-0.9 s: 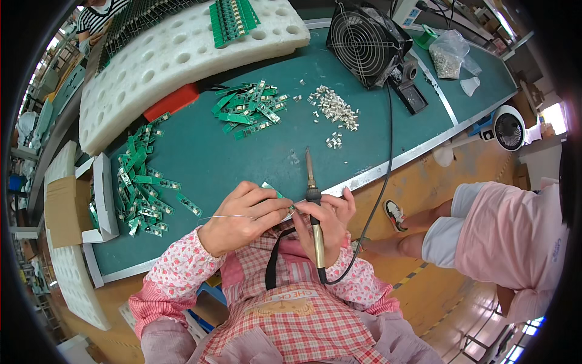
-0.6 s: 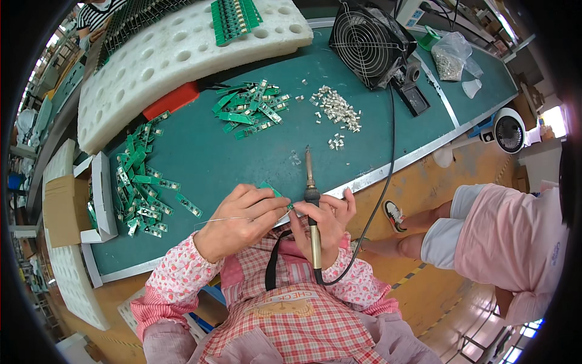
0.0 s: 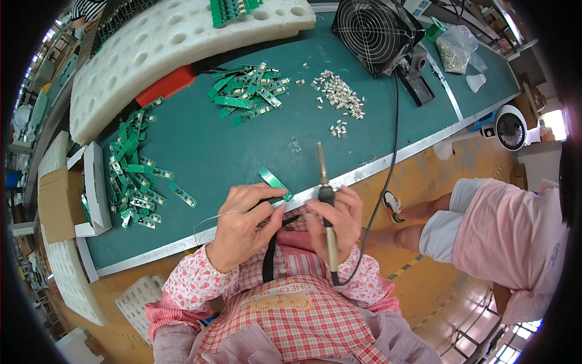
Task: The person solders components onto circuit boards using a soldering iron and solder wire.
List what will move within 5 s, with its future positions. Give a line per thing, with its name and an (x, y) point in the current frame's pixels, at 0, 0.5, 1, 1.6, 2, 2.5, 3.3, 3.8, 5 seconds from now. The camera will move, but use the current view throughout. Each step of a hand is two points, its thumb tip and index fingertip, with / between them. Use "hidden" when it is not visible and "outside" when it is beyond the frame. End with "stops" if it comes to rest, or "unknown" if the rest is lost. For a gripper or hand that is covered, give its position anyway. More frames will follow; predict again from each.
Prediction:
soldering iron: (327, 202) (341, 237) (338, 237) (332, 239) (331, 240) (336, 239) (348, 194) (346, 189) (342, 238)
right hand: (306, 213)/(313, 199) (343, 240)/(344, 228) (334, 238)/(337, 233) (329, 242)/(334, 236) (326, 242)/(332, 237) (329, 244)/(336, 237) (352, 192)/(346, 188) (349, 185)/(343, 183) (336, 242)/(346, 233)

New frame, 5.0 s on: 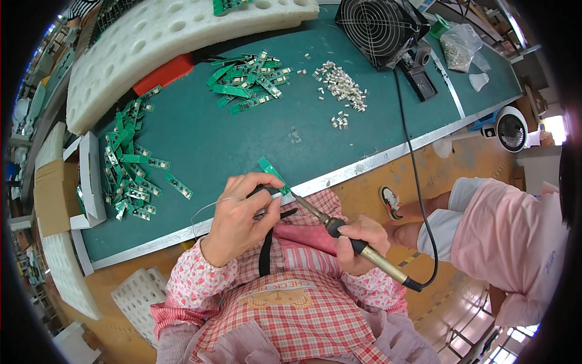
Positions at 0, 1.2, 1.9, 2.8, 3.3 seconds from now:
soldering iron: (342, 232) (320, 205) (336, 232) (331, 209) (338, 200)
thin solder wire: (223, 199) hidden (229, 196) (224, 186) (222, 187)
left hand: (275, 203)/(265, 209) (290, 226)/(282, 222) (277, 198)/(271, 201) (272, 185)/(267, 187) (271, 187)/(264, 191)
right hand: (335, 236)/(346, 226) (307, 221)/(303, 208) (328, 235)/(333, 230) (325, 214)/(327, 209) (335, 207)/(332, 203)

